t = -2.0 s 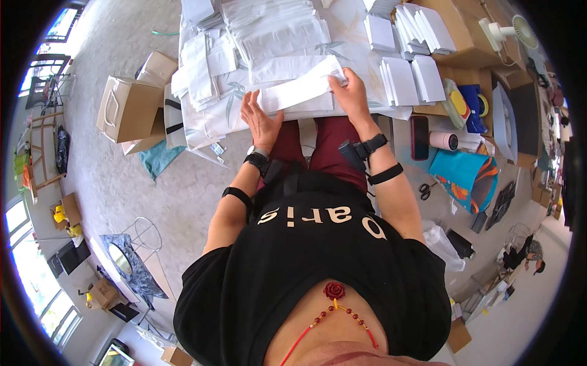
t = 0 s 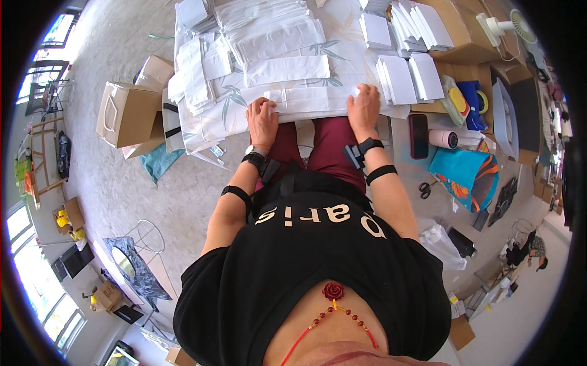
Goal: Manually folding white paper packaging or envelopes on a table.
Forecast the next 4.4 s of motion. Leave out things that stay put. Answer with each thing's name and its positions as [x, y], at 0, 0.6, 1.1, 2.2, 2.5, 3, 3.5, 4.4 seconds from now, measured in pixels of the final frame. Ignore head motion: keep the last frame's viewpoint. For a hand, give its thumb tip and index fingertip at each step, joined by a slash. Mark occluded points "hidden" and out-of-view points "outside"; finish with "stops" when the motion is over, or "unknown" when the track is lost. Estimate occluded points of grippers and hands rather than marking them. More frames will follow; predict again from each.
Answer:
white paper strip: [308, 99] [285, 100] [288, 99] [313, 97] [307, 99] stops
left hand: [273, 114]/[274, 105] [266, 109]/[263, 104] [266, 104]/[266, 99] [303, 97]/[296, 92] [269, 94]/[273, 90] [306, 121]/[298, 98] [302, 117]/[281, 93] [302, 122]/[279, 96]
right hand: [352, 96]/[360, 86] [296, 104]/[294, 94] [291, 111]/[288, 93] [325, 93]/[330, 87] [326, 97]/[331, 88] stops

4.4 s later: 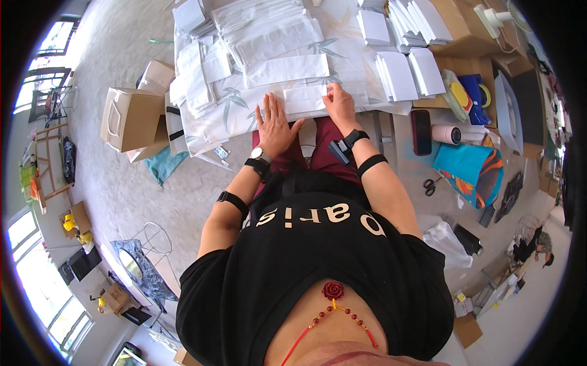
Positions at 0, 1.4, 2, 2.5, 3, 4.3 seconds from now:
left hand: [302, 122]/[278, 97] [301, 131]/[287, 101] [309, 127]/[297, 94] [306, 127]/[296, 96] [312, 75]/[309, 71] [304, 66]/[300, 65]
right hand: [323, 97]/[328, 87] [322, 97]/[327, 87] [324, 98]/[329, 88] [304, 124]/[310, 94] [303, 126]/[309, 95] unknown

